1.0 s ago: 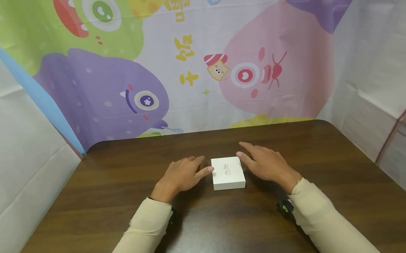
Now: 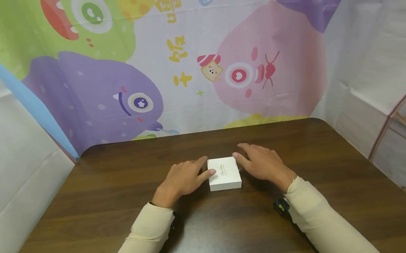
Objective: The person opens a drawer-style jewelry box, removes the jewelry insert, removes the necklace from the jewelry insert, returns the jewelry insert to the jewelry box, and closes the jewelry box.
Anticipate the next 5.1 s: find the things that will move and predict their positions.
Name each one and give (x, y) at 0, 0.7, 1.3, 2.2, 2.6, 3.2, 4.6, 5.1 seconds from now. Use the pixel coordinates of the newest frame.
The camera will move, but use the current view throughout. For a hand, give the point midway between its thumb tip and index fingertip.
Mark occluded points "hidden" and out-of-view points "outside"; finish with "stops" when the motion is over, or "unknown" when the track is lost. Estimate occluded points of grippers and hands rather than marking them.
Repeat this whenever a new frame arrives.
left hand: (209, 163) (212, 170) (216, 169) stops
right hand: (232, 149) (231, 150) (232, 150) (234, 155) (235, 158) (236, 161) (235, 168) (235, 168)

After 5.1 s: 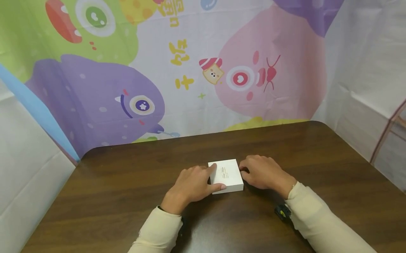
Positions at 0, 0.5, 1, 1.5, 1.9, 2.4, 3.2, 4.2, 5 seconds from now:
right hand: (237, 170) (238, 171) (241, 170) (243, 169) (245, 169) stops

